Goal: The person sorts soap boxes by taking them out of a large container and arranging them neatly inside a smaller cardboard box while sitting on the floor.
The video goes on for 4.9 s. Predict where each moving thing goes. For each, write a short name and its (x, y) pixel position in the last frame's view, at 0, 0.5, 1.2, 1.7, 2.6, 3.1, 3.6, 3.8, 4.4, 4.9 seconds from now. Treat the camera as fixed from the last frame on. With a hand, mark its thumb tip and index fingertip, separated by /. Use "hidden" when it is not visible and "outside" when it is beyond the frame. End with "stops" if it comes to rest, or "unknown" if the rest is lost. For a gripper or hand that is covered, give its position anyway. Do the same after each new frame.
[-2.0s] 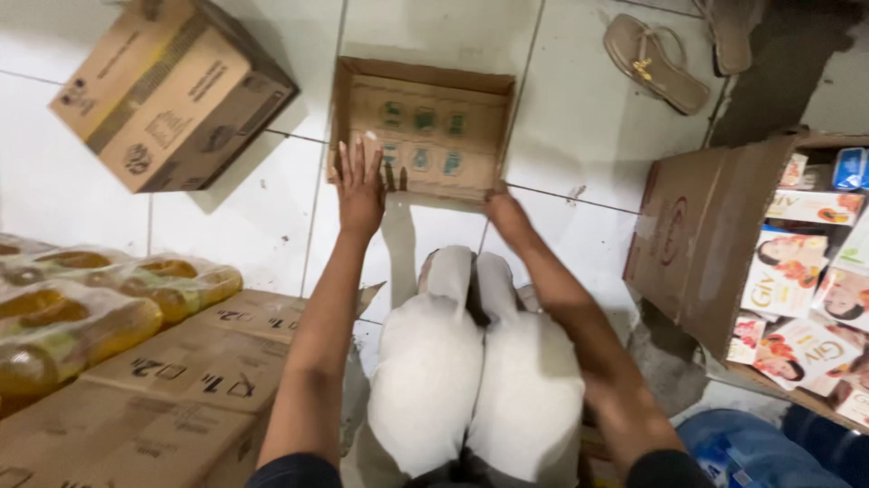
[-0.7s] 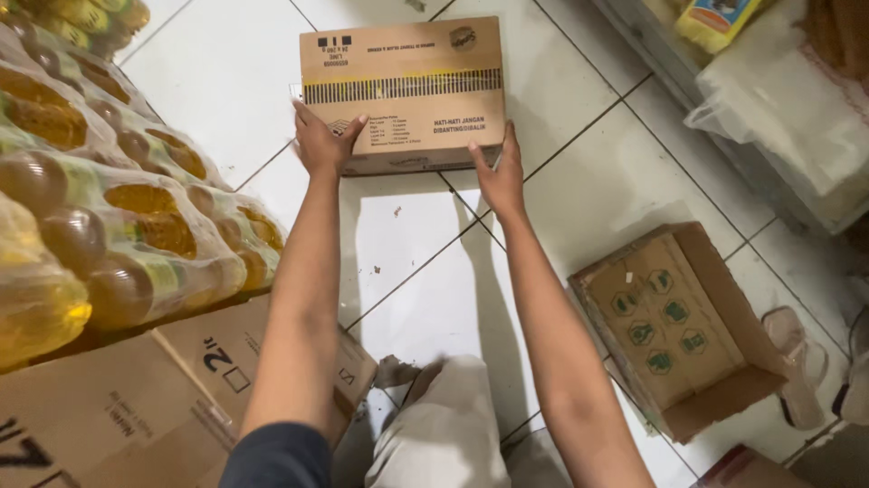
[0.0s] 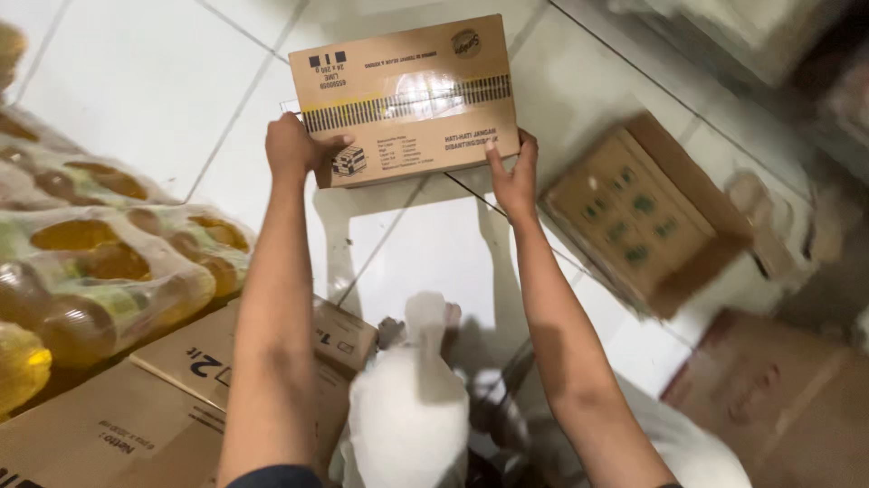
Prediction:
open shallow cardboard box with green symbols: (642, 217) (642, 217) (671, 251) (670, 239) (668, 212) (548, 185) (545, 185) (564, 211) (609, 285) (611, 290)
sealed carton with striped tape: (403, 102) (531, 207) (530, 225) (525, 202) (524, 211) hidden hidden hidden hidden hidden
left hand: (352, 143)/(308, 141) (459, 224)/(448, 203) (446, 192)/(436, 188) (520, 239)/(535, 196) (468, 155)/(455, 141) (478, 192)/(443, 156) (457, 221)/(452, 193) (476, 255)/(466, 227) (551, 377)/(562, 325) (588, 395)/(632, 355)
right hand: (489, 145)/(512, 129) (584, 281)/(616, 271) (643, 293)/(644, 288) (595, 278)/(605, 266) (672, 276)/(673, 259) (620, 297)/(662, 296) (632, 307)/(632, 298) (662, 335)/(661, 324) (626, 395)/(669, 405) (716, 437)/(758, 419)

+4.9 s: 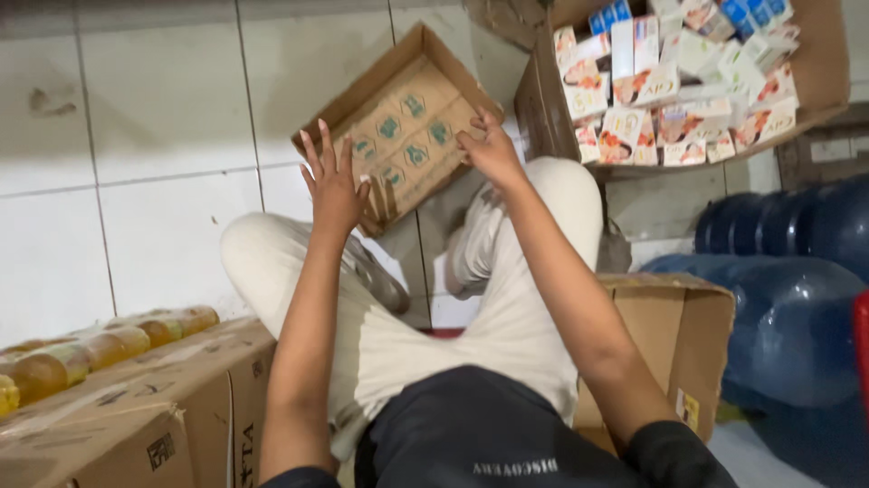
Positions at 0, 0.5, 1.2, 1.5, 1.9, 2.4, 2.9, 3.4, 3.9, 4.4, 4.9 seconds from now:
open shallow cardboard box with green symbols: (398, 131) (401, 136) (392, 125) (398, 127) (412, 120) stops
sealed carton with striped tape: hidden hidden (331, 150) (470, 124) stops
large cardboard box of assorted soaps: (679, 81) (679, 81) (679, 81) (679, 81) (679, 81) (651, 118) (654, 134) (669, 124) stops
white Giv soap box: (627, 136) (627, 136) (627, 136) (627, 136) (627, 136) (627, 136) (627, 136) (627, 136) (627, 136) (612, 163) (641, 151)
white Giv soap box: (645, 85) (645, 85) (645, 85) (645, 85) (645, 85) (645, 85) (645, 85) (645, 85) (652, 108) (598, 71) (592, 81)
left hand: (369, 182)/(348, 132) (316, 140)/(313, 95) (343, 177)/(338, 173) (362, 158)/(354, 128) (605, 131)/(620, 116) (626, 191)/(630, 193) (620, 210)/(620, 214) (658, 78)/(662, 70) (667, 109)/(666, 70) (623, 58)/(610, 43) (614, 70)/(603, 54)
right hand: (458, 133)/(478, 102) (437, 164)/(444, 150) (448, 144)/(448, 104) (503, 96)/(516, 53) (670, 189)/(670, 177) (661, 198)/(660, 189) (665, 216)/(655, 205) (680, 113)/(716, 102) (729, 99)/(743, 55) (623, 174)/(646, 133) (640, 172)/(671, 133)

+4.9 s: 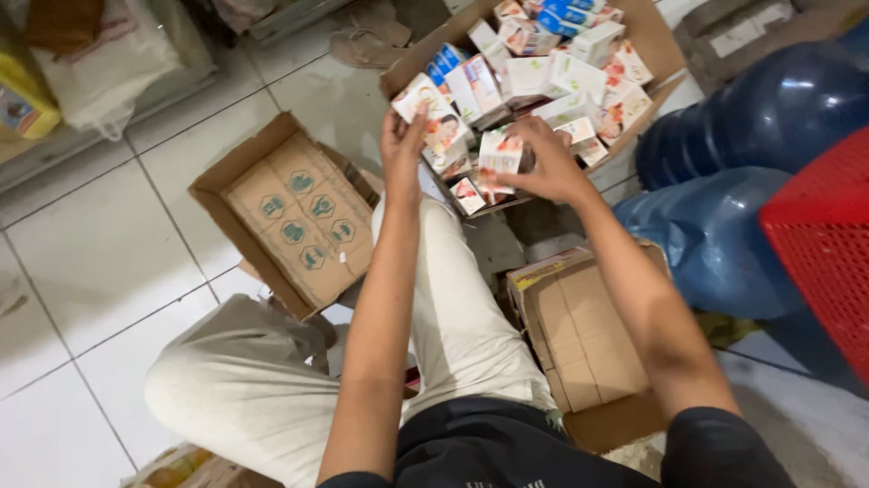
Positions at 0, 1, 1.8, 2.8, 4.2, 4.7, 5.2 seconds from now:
white Giv soap box: (501, 153) (299, 205) (260, 188) (275, 193) (225, 200) stops
white Giv soap box: (428, 111) (308, 228) (161, 269) (215, 245) (128, 256) (131, 258) (134, 262)
white Giv soap box: hidden (261, 253) (117, 288) (174, 259) (92, 285) stops
left hand: (422, 110)/(411, 96) (258, 250)/(262, 228) (128, 285)/(123, 277) (189, 250)/(179, 248) (84, 269)/(92, 264) (88, 269)/(95, 267) (94, 271)/(98, 268)
right hand: (501, 181)/(508, 134) (307, 224)/(299, 187) (261, 190)/(262, 171) (286, 206)/(283, 182) (241, 203)/(236, 178) (243, 217)/(222, 194) (247, 209)/(231, 189)

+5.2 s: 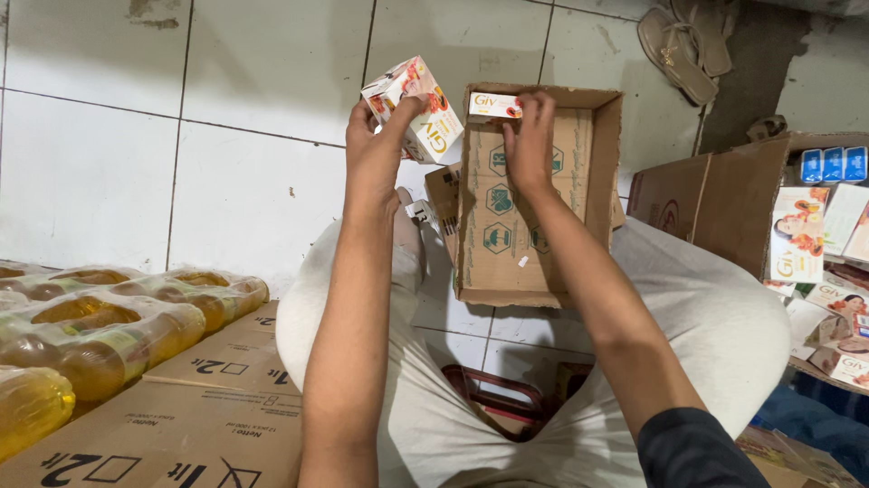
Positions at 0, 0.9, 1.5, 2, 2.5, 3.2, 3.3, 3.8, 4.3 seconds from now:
white Giv soap box: (422, 107) (510, 130) (505, 130) (500, 117) stops
white Giv soap box: (391, 111) (456, 109) (420, 97) (451, 114) (528, 150) (501, 139) (503, 138) (491, 154) (496, 151)
left hand: (417, 101)/(397, 87) (468, 113)/(454, 85) (425, 94)/(412, 78) (464, 116)/(447, 85) (472, 204)/(471, 147) (458, 201)/(463, 159) (458, 201)/(464, 160) (467, 204)/(461, 159) (463, 195)/(466, 162)
right hand: (509, 126)/(520, 98) (505, 151)/(522, 105) (510, 151)/(535, 120) (515, 126)/(534, 92) (523, 167)/(535, 137) (505, 156)/(531, 118) (505, 154)/(532, 115) (501, 167)/(495, 132) (516, 171)/(536, 136)

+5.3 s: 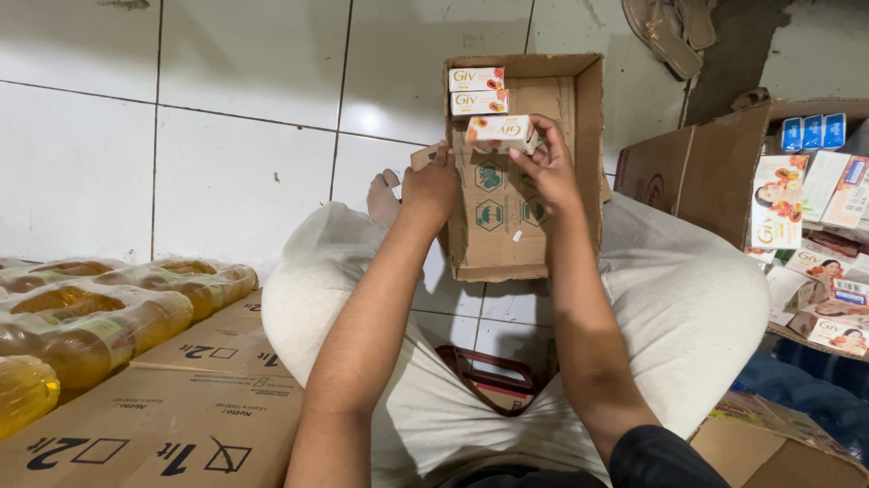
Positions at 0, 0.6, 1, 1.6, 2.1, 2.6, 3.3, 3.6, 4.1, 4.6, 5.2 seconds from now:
open shallow cardboard box with green symbols: (524, 168) (524, 168) (524, 168) (525, 166) (514, 150) (519, 161) stops
white Giv soap box: (500, 133) (492, 146) (513, 137) (480, 125) stops
white Giv soap box: hidden hidden hidden hidden hidden hidden outside outside (729, 194) (484, 147) (517, 118)
white Giv soap box: (778, 202) (778, 202) (778, 202) (778, 202) (778, 202) (760, 207) outside outside (524, 196) (420, 158) (430, 124)
left hand: (443, 182)/(446, 152) (443, 182)/(446, 152) (441, 181)/(446, 151) (444, 182)/(447, 150) (451, 169)/(442, 131) (766, 205)/(832, 179) outside/(866, 225) outside (552, 227)/(527, 168) (435, 180)/(409, 150) (448, 136)/(402, 110)
right hand: (509, 151)/(528, 115) (473, 163)/(507, 133) (528, 146)/(536, 123) (490, 140)/(512, 102) (511, 137)/(558, 71) (752, 214)/(803, 192) outside (865, 320)/outside (729, 213)/(734, 180) (499, 175)/(497, 128) (527, 151)/(531, 106)

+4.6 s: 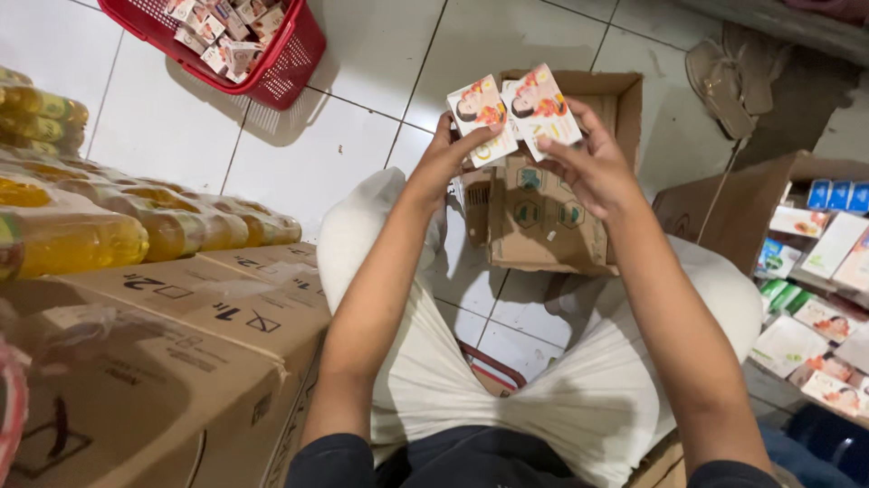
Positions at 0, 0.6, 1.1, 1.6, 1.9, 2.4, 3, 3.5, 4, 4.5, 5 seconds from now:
white Giv soap box: (542, 111) (576, 96) (595, 101) (576, 114) (527, 145) (534, 144) stops
white Giv soap box: (482, 119) (496, 97) (484, 85) (479, 82) (484, 82) (507, 132) (496, 119) (499, 125) (546, 133) (561, 135) (520, 168)
white Giv soap box: hidden (473, 95) (462, 86) (458, 86) (462, 86) (490, 128) (478, 119) (480, 123) (522, 127) (500, 109) (486, 87)
left hand: (493, 131)/(474, 112) (511, 104)/(475, 81) (503, 88)/(461, 75) (496, 84)/(457, 72) (502, 85)/(469, 76) (522, 129)/(492, 126) (510, 121)/(482, 119) (517, 128)/(490, 117) (530, 98)/(535, 103) (493, 85)/(490, 88) (469, 62)/(479, 73)
right hand: (549, 140)/(556, 103) (578, 127)/(590, 91) (583, 121)/(599, 94) (567, 137)/(581, 100) (535, 159)/(543, 123) (592, 147)/(620, 107) (565, 169)/(598, 134) (550, 160)/(582, 135) (558, 144)/(598, 66) (579, 154)/(590, 117) (528, 179)/(548, 163)

